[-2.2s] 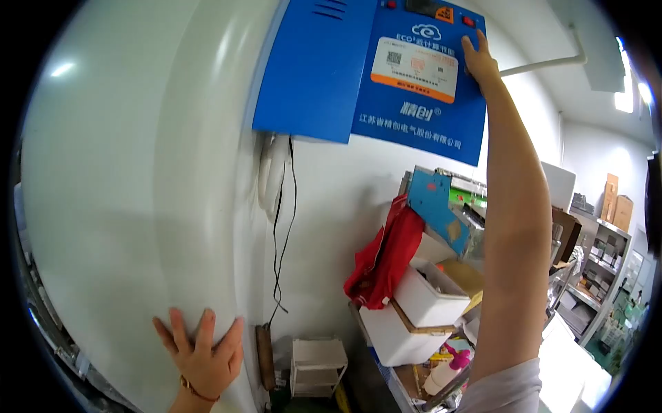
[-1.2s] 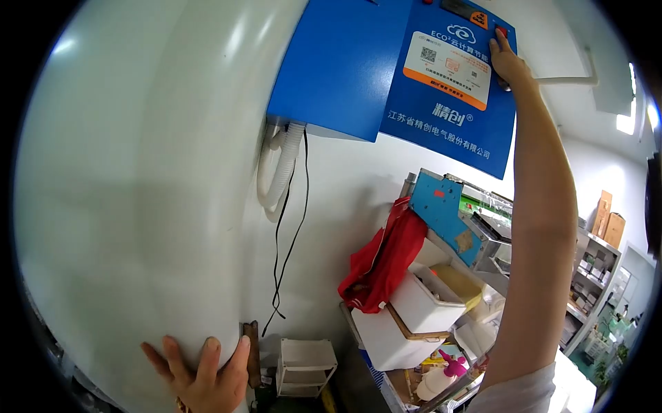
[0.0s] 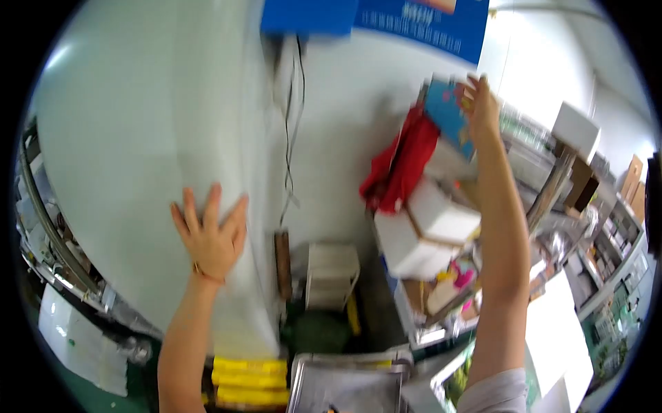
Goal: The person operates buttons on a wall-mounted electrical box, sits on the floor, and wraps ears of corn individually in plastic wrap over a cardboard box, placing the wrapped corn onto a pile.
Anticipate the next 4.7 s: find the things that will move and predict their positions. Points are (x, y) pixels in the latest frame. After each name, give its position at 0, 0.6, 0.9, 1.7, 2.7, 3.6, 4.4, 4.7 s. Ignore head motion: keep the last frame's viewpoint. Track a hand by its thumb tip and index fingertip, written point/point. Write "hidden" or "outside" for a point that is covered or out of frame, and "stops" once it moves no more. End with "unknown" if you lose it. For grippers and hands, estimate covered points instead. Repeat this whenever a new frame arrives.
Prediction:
left hand: (237, 215)/(243, 199) (244, 216)/(251, 202) (244, 216)/(250, 202) (250, 156)/(258, 144) (247, 157)/(237, 150) (235, 170)/(245, 154) stops
right hand: (483, 77)/(467, 78) (426, 231)/(418, 227) (462, 224)/(451, 216) (387, 154)/(382, 141) (342, 151)/(338, 138) (360, 18)/(358, 12) outside outside

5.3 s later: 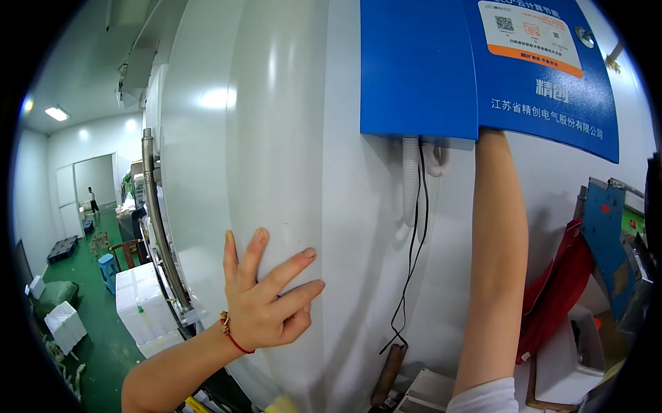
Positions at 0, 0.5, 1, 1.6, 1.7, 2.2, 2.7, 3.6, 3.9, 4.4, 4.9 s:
left hand: (292, 301)/(313, 290) (290, 299)/(310, 288) (306, 298)/(297, 284) (301, 299)/(283, 287) (299, 298)/(282, 286) (302, 298)/(289, 285) (306, 297)/(297, 284) (307, 299)/(292, 282) stops
right hand: (469, 72)/(465, 75) (470, 71)/(464, 75) (488, 145)/(486, 134) (472, 149)/(480, 140) (473, 148)/(480, 139) (513, 146)/(514, 136) (440, 74)/(442, 55) (480, 144)/(474, 133) stops

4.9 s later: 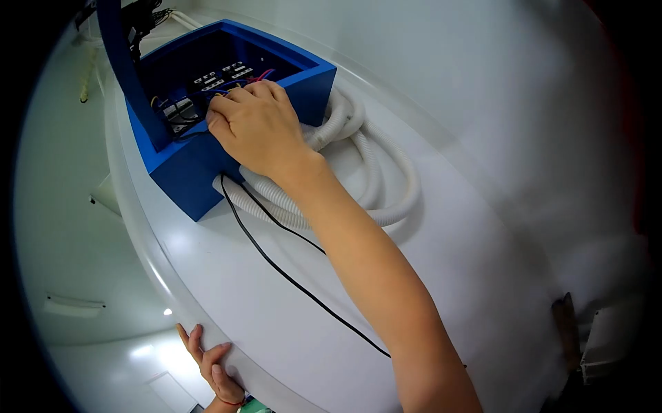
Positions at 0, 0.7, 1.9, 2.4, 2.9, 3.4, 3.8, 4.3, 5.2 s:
left hand: (213, 363)/(227, 352) (210, 366)/(228, 354) (225, 373)/(229, 353) (228, 376)/(228, 353) (231, 378)/(230, 355) (230, 374)/(231, 354) (227, 370)/(230, 355) stops
right hand: (213, 118)/(217, 111) (215, 118)/(219, 111) (203, 65)/(212, 64) (200, 59)/(208, 58) (203, 58)/(211, 57) (195, 60)/(203, 59) (191, 62)/(199, 60) (187, 61)/(196, 60) (176, 58)/(183, 59)

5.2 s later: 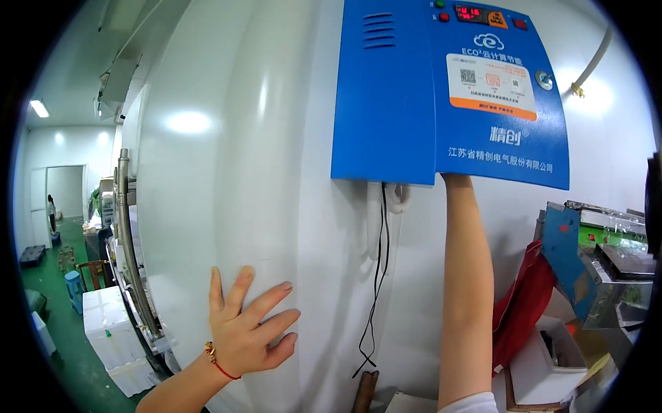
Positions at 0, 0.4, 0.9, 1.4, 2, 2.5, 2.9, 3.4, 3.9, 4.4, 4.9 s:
left hand: (284, 334)/(289, 320) (280, 331)/(288, 321) (284, 384)/(286, 365) unknown
right hand: (458, 115)/(450, 109) (507, 195)/(504, 191) (403, 395)/(393, 399) unknown

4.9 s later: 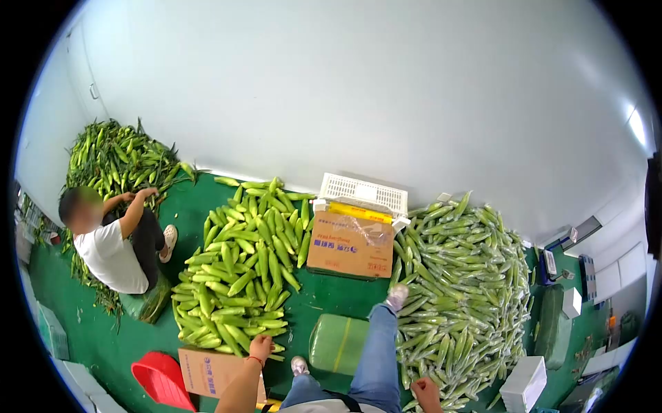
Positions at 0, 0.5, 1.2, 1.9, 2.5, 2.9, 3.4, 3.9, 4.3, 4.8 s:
clear plastic wrap film: (358, 226) (358, 226) (358, 226) (358, 226) (358, 226) (358, 226) (358, 226) (356, 225) (350, 245) (349, 241)
green block stool: (340, 344) (340, 344) (340, 344) (345, 315) stops
left hand: (271, 340)/(272, 341) (296, 329)/(297, 331) (344, 272)/(342, 270) (298, 286)/(297, 285) (312, 298)/(311, 298) (313, 302)/(312, 302) (334, 241)/(336, 235) (330, 215)/(331, 214) (317, 259)/(320, 257) (288, 281)/(278, 275)
right hand: (413, 384)/(414, 384) (404, 284)/(404, 283) (385, 280)/(381, 279) (404, 289)/(402, 289) (391, 301)/(391, 304) (392, 305)/(393, 307) (376, 255)/(377, 251) (388, 237)/(388, 237) (385, 269)/(386, 269) (380, 272)/(380, 274)

